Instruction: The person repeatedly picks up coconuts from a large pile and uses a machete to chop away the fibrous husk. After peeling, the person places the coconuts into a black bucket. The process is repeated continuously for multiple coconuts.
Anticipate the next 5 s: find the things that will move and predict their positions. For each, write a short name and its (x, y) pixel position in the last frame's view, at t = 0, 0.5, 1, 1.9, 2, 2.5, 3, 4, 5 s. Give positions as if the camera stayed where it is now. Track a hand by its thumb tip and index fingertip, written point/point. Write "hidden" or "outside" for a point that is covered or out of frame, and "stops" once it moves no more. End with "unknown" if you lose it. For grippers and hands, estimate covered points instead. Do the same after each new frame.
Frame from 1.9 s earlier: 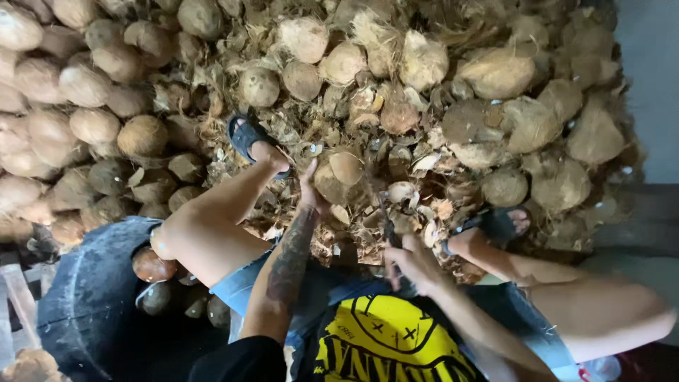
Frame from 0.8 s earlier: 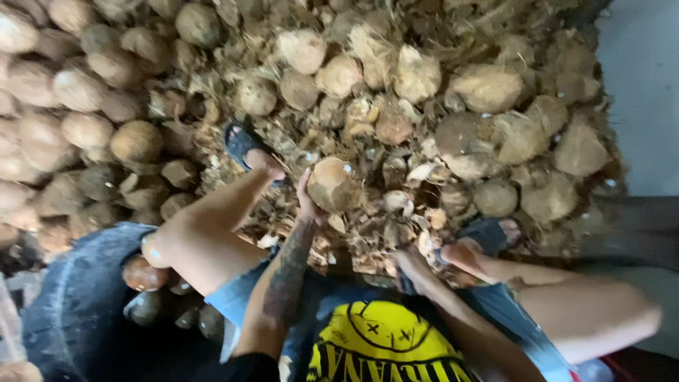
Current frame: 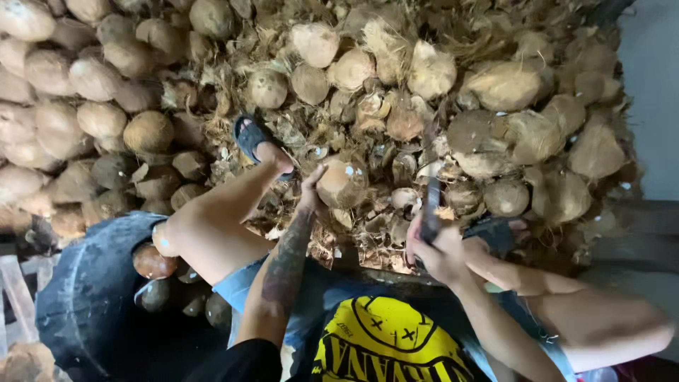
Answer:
curved machete with black handle: (431, 191) (382, 215) (406, 239) (396, 222) (378, 209) (515, 160) (374, 201) (536, 309) (437, 187)
right hand: (405, 246)/(409, 259) (379, 265)/(394, 280) (388, 245)/(390, 252) (390, 255)/(397, 270) (385, 261)/(396, 276) (428, 246)/(419, 238) (378, 252)/(389, 265) (397, 238)/(399, 234) (411, 236)/(416, 250)

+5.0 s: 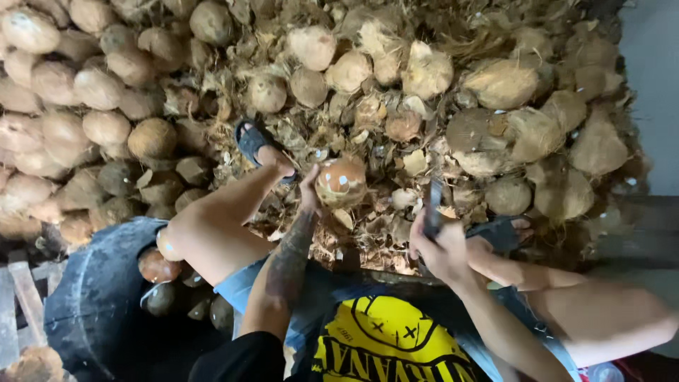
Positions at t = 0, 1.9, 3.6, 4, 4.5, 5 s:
brown coconut with white chipped spots: (342, 181) (350, 185) (346, 182) (348, 195) (347, 199) (339, 181)
curved machete with black handle: (435, 191) (474, 263) (393, 231) (556, 283) (454, 183) (395, 204)
left hand: (318, 166)/(333, 167) (331, 170)/(346, 172) (328, 166)/(344, 170) (335, 174)/(349, 180) (335, 178)/(349, 181) (320, 168)/(339, 168)
right hand: (410, 240)/(415, 254) (428, 252)/(424, 257) (389, 262)/(398, 274) (415, 255)/(415, 257) (410, 251)/(412, 267) (403, 260)/(412, 281)

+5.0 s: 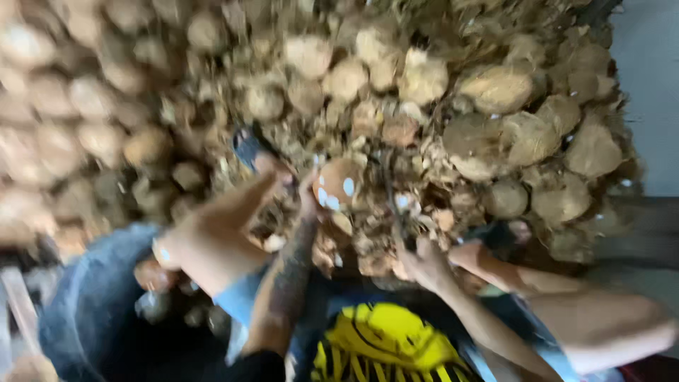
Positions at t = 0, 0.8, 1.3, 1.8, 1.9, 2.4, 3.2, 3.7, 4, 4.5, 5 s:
brown coconut with white chipped spots: (338, 184) (343, 195) (346, 202) (349, 198) (348, 200) (340, 188) (340, 181) (340, 180) (340, 180) (336, 176) (356, 195)
curved machete with black handle: (395, 207) (558, 295) (458, 203) (410, 223) (451, 191) (399, 201) (365, 210) (467, 195) (373, 218) (364, 215) (401, 260)
left hand: (319, 171)/(338, 170) (329, 178)/(346, 182) (332, 178)/(348, 183) (329, 175)/(349, 178) (333, 175)/(353, 181) (317, 174)/(337, 173) (325, 165)/(339, 162) (317, 162)/(339, 159) (321, 167)/(339, 167) (312, 163)/(334, 159) (342, 169)/(361, 175)
right hand: (403, 262)/(411, 284) (410, 266)/(414, 274) (414, 256)/(413, 268) (397, 261)/(402, 285) (406, 259)/(408, 276) (396, 246)/(401, 263) (378, 262)/(384, 265) (389, 253)/(393, 264) (378, 257)/(384, 252) (382, 258)/(385, 267) (396, 257)/(400, 237)

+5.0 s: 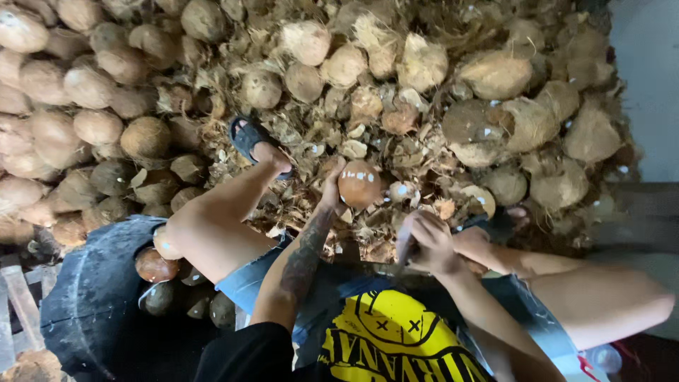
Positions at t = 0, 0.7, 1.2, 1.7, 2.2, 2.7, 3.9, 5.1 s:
brown coconut with white chipped spots: (359, 185) (355, 184) (354, 180) (344, 172) (168, 182) (170, 268) hidden hidden
curved machete with black handle: (404, 249) (415, 191) (459, 63) (449, 74) (447, 115) (447, 115) hidden (469, 88)
left hand: (345, 158)/(364, 164) (342, 158)/(357, 164) (341, 157)/(356, 163) (327, 151)/(343, 153) (110, 194)/(160, 162) (128, 278)/(172, 249) (121, 118)/(198, 78) (377, 175)/(374, 162)
right hand: (399, 245)/(403, 226) (403, 216)/(412, 224) (451, 82)/(455, 91) (432, 107)/(432, 110) (192, 147)/(179, 140) (162, 245)/(172, 243) (363, 57)/(351, 51) (446, 117)/(448, 119)

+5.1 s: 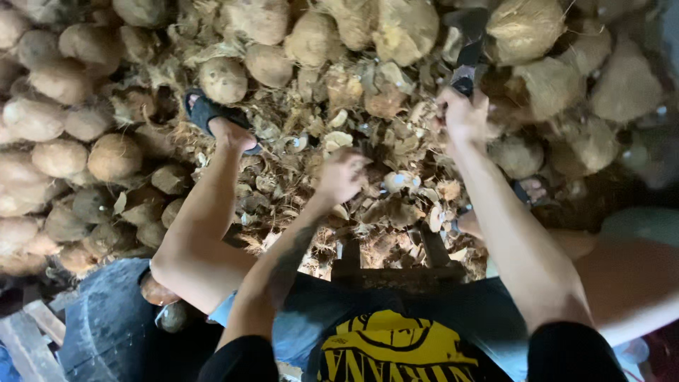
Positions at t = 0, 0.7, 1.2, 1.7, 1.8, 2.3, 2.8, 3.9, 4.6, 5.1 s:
curved machete with black handle: (467, 58) (661, 88) (606, 96) (633, 148) (636, 159) (631, 175) (626, 121) (378, 236) (394, 219) (380, 191)
hairy coconut with loose fibres: hidden hidden hidden hidden hidden hidden (357, 186) (320, 177) (310, 183) (324, 198)
left hand: (370, 175)/(365, 159) (382, 194)/(398, 174) (288, 191)/(265, 165) (420, 177)/(373, 162) (422, 175)/(369, 155) (416, 172)/(374, 148) (303, 162)/(332, 167) (287, 165)/(310, 158) (278, 171)/(305, 168) (293, 176)/(322, 176)
right hand: (440, 103)/(443, 105) (603, 136)/(610, 139) (569, 149)/(585, 153) (600, 162)/(597, 171) (614, 164)/(618, 153) (624, 149)/(617, 157) (553, 171)/(562, 165) (389, 270)/(401, 285) (399, 252)/(404, 254) (375, 214)/(387, 210)

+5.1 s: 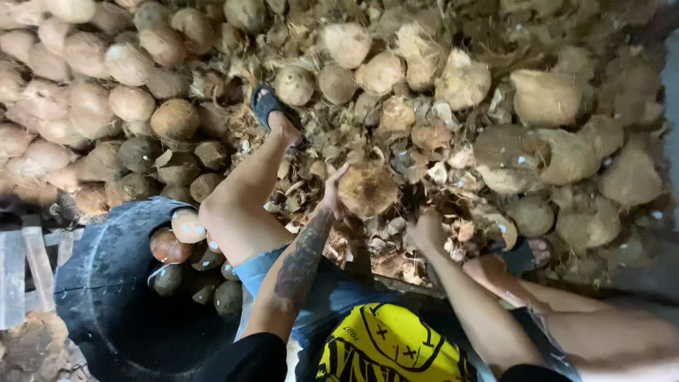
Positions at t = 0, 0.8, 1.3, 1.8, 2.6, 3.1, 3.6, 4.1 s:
curved machete with black handle: (416, 198) hidden hidden hidden hidden (423, 239) stops
hairy coconut with loose fibres: (367, 189) (372, 204) (387, 205) (407, 209) (389, 201) (436, 186) (436, 195) (416, 216)
left hand: (349, 161)/(369, 171) (365, 169)/(378, 174) (403, 179)/(408, 161) (384, 187)/(384, 184) (409, 211)/(416, 198) (432, 179)/(444, 182) (425, 157)/(437, 176) (412, 199)/(437, 185)
right hand: (402, 223)/(412, 224) (386, 168)/(375, 180) (482, 114)/(435, 136) outside (465, 147)/(435, 165) (597, 117)/(548, 140) (480, 157)/(480, 164) (490, 162)/(462, 203)

